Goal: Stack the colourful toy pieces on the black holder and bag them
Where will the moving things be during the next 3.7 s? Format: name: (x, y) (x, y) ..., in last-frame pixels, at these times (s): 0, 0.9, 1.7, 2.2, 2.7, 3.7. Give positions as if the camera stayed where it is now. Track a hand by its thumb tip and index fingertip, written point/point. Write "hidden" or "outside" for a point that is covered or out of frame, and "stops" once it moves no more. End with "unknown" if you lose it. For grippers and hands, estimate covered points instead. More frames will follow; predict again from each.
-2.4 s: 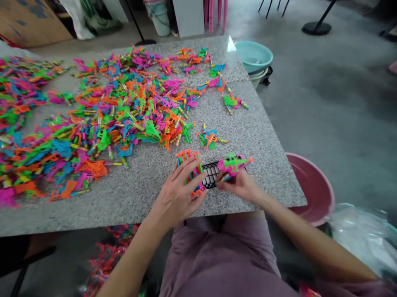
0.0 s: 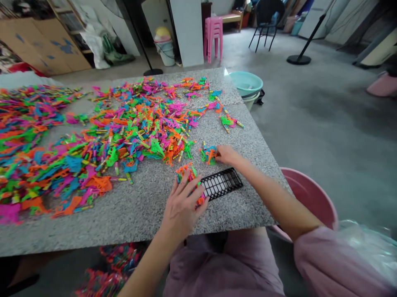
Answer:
green toy gun: (208, 158) (208, 158) (215, 161) (218, 186) (211, 193) (201, 190)
left hand: (203, 197)/(206, 191) (199, 199)/(203, 190) (201, 195)/(202, 181) (201, 197)/(202, 180) (201, 196)/(201, 176) (198, 196)/(198, 174)

